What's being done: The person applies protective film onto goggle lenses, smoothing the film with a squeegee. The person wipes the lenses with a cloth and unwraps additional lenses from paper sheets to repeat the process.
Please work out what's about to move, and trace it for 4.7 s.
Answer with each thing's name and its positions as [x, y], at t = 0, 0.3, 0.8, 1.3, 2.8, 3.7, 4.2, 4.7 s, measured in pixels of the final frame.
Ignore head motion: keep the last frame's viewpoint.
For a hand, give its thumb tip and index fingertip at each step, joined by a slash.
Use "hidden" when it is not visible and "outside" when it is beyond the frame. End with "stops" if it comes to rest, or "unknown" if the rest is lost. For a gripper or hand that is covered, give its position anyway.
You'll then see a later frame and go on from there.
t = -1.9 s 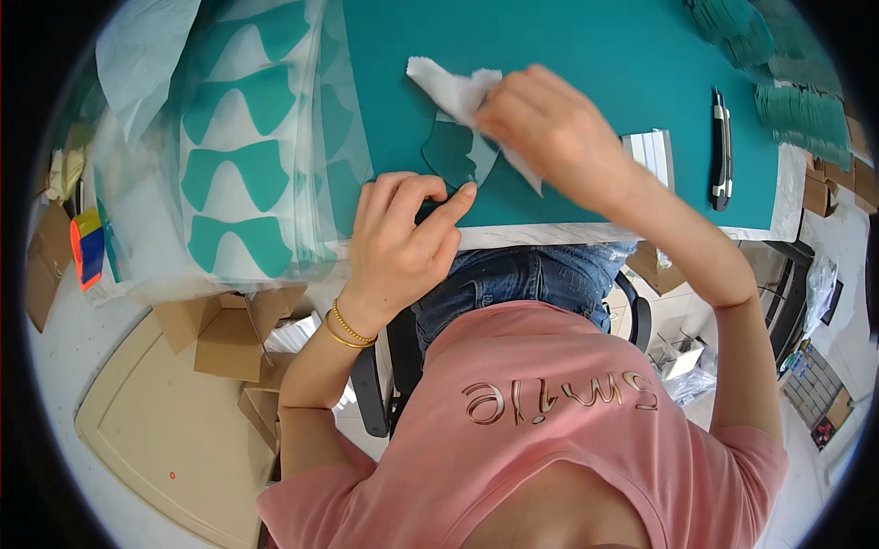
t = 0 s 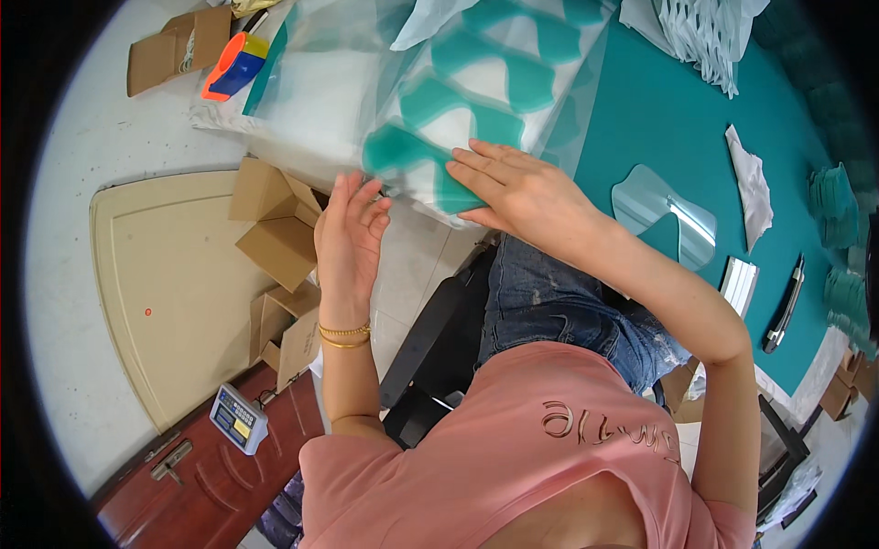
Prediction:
lens-shaped teal protective film: [426, 158] [426, 158] [433, 169] [685, 63] [653, 304] [657, 194] stops
left hand: [344, 180]/[364, 177] [349, 169]/[359, 167] [381, 170]/[391, 161] [350, 196]/[342, 189] [603, 314]/[604, 293] [616, 178]/[604, 155] stops
right hand: [470, 214]/[458, 164] [466, 229]/[457, 172] [456, 150]/[454, 156] [700, 113]/[694, 105] [714, 297]/[711, 296] [711, 227]/[712, 231] stops

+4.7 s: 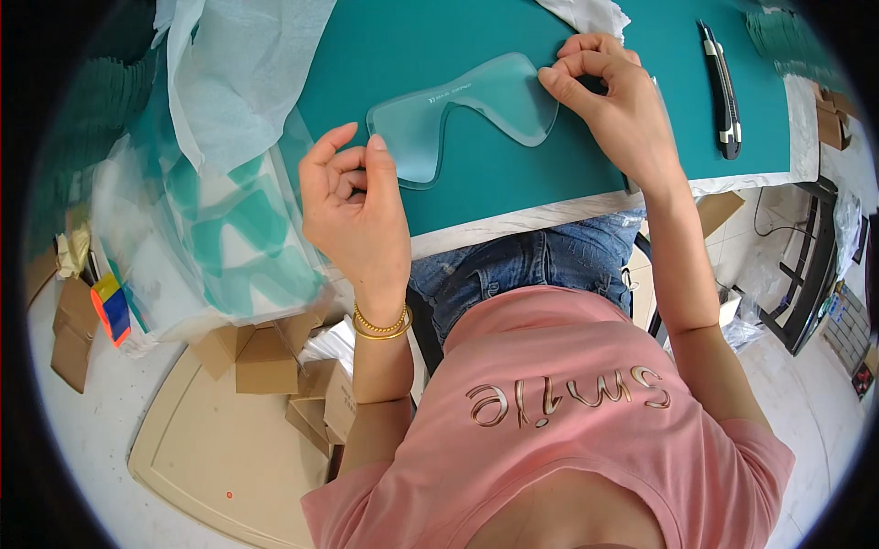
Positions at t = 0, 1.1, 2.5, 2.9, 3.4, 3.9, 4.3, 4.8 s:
silver squeegee: hidden hidden [616, 99] [526, 66] [509, 58] [468, 47] [428, 57] [406, 81]
lens-shaped teal protective film: [460, 95] [459, 95] [461, 97] [464, 93] [469, 95] [440, 107] [473, 107] [473, 107]
left hand: [378, 139]/[351, 130] [377, 141]/[353, 130] [372, 147]/[353, 132] [377, 146]/[357, 129] [379, 126]/[351, 106] [357, 153]/[334, 137] [360, 153]/[343, 136] [353, 161]/[335, 141]
right hand: [548, 80]/[559, 82] [544, 82]/[556, 81] [600, 97]/[637, 96] [518, 65]/[546, 46] [499, 56]/[532, 42] [445, 55]/[477, 32] [420, 72]/[450, 45] [402, 101]/[437, 71]

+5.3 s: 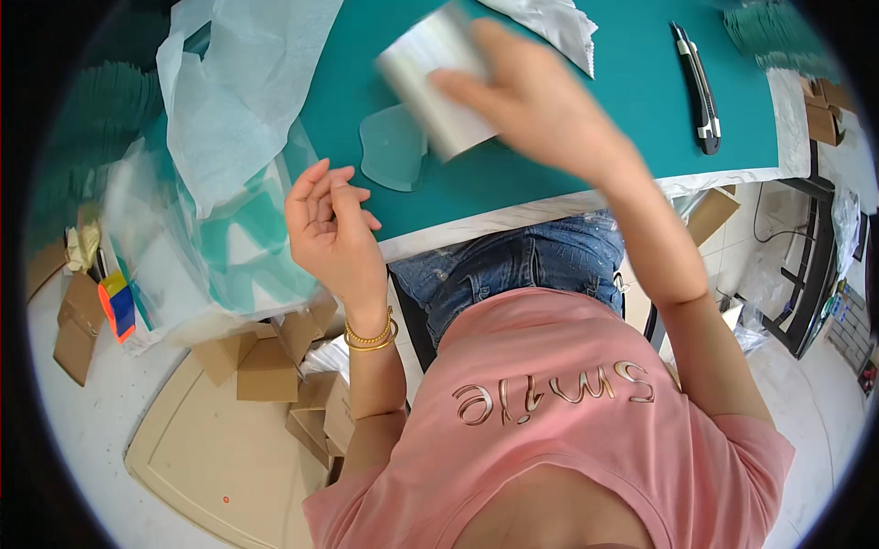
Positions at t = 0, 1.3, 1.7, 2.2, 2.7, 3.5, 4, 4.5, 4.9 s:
silver squeegee: [442, 82] [507, 72] stops
black utility knife: [699, 88] [515, 209] [506, 207] [523, 180] [679, 93] [694, 113] stops
lens-shaped teal protective film: [402, 137] [402, 137] [402, 137] [402, 137] [402, 137] [444, 126] stops
left hand: [340, 178]/[325, 161] [414, 192]/[413, 175] [417, 192]/[418, 172] [424, 197]/[410, 177] [421, 195]/[412, 185] [395, 190]/[384, 164] [395, 175]/[399, 154] [353, 183]/[364, 159] [397, 199]/[400, 186]
right hand: [437, 82]/[471, 60] [523, 236]/[502, 174] [513, 236]/[491, 177] [541, 203]/[541, 143] [642, 99]/[646, 69] [458, 176]/[452, 167] [451, 177]/[452, 165] [449, 178]/[449, 167] [451, 186]/[454, 171]

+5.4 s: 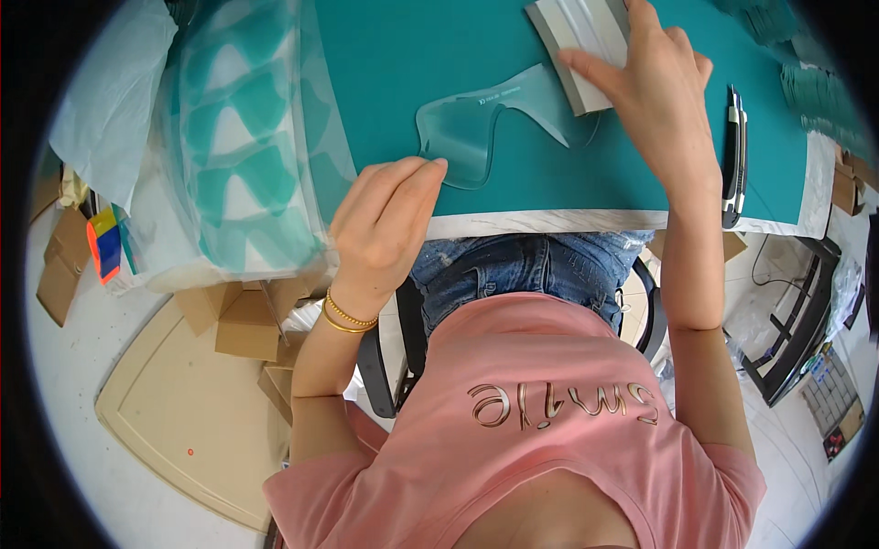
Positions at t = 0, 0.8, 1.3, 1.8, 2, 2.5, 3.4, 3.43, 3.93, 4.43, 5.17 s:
silver squeegee: [586, 51] [464, 96] [458, 122] [480, 97] [456, 113] [635, 75] [676, 112] [676, 112] [676, 112] [676, 112] [727, 79]
clear goggle lens: [503, 100] [503, 100] [503, 100] [503, 100] [503, 100] [530, 97] outside outside outside stops
clear goggle lens: hidden hidden hidden hidden hidden hidden hidden hidden hidden outside [492, 80]
lens-shaped teal protective film: [499, 102] [467, 153] [472, 145] [477, 136] [477, 136] [530, 94] outside outside hidden outside outside
left hand: [429, 178]/[435, 162] [438, 173]/[446, 159] [429, 178]/[442, 165] [417, 184]/[419, 175] [416, 176]/[417, 167] [460, 183]/[458, 157] unknown
right hand: [579, 48]/[627, 17] [458, 95]/[494, 66] [455, 128]/[468, 92] [465, 66]/[509, 47] [450, 89]/[494, 64] [629, 56]/[641, 45] [750, 54]/[744, 5] unknown

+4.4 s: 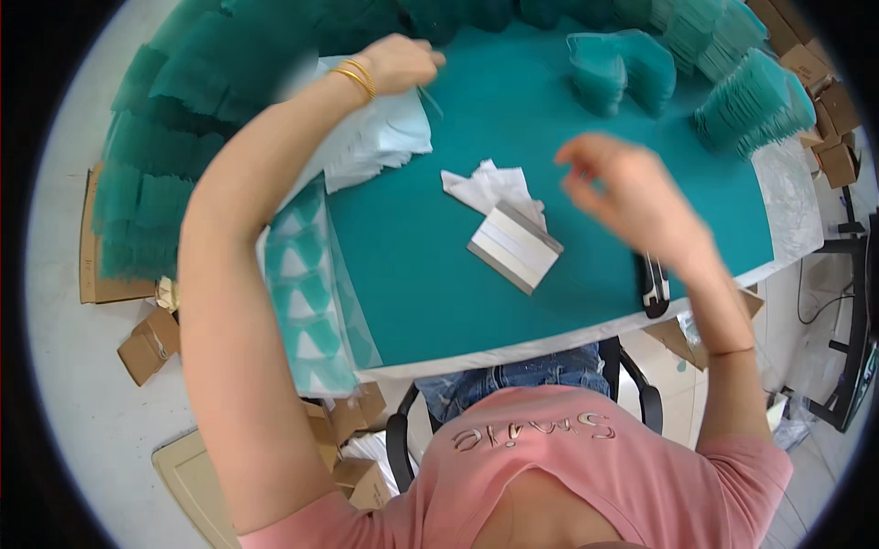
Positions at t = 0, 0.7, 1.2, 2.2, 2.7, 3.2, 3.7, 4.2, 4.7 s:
white wiping cloth: [494, 189] [494, 189] [489, 193] [407, 296] [398, 287] [461, 267] [463, 272] [498, 224] [498, 224]
silver squeegee: [515, 247] [587, 178] [546, 179] stops
clear goggle lens: [426, 96] [431, 277] [466, 299] [428, 288] stops
left hand: [402, 74]/[404, 75] [410, 296]/[404, 283] [437, 306]/[434, 306] [421, 343]/[422, 332] [418, 346]/[421, 334] [419, 342]/[423, 335] [414, 340]/[419, 332] [380, 364]/[384, 362] [271, 388]/[296, 365]
right hand: [569, 188]/[565, 156] [598, 163]/[610, 140] [500, 194]/[482, 175] [428, 296]/[428, 291] [422, 303]/[415, 298] [475, 273]/[474, 267] [491, 277]/[488, 269] [353, 324]/[342, 303] [336, 358]/[316, 346]

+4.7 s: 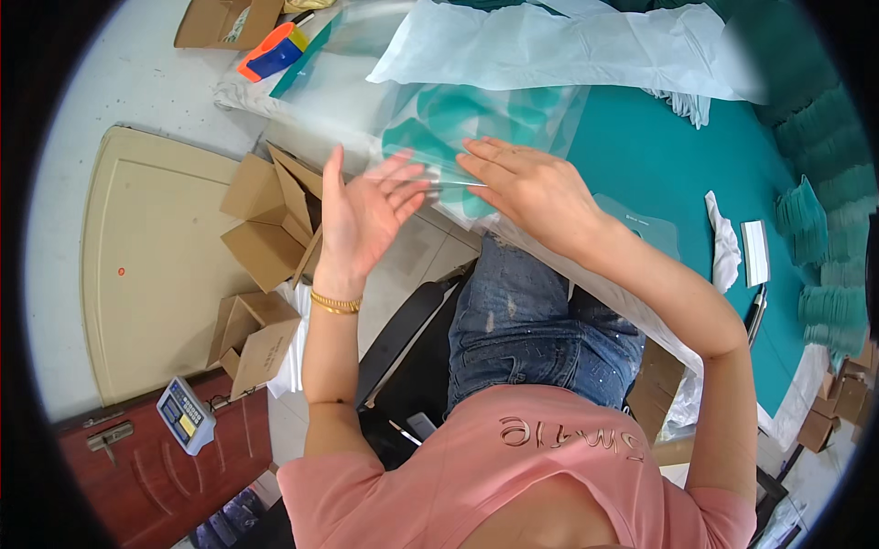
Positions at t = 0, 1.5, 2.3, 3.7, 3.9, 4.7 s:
lens-shaped teal protective film: [437, 158] [597, 227] [666, 366] [633, 229] stops
left hand: [347, 147]/[406, 154] [584, 204]/[592, 193] [607, 326]/[605, 306] [584, 215]/[575, 196] stops
right hand: [481, 191]/[473, 156] [620, 266]/[630, 257] [714, 335]/[708, 334] [679, 258]/[674, 270] stops

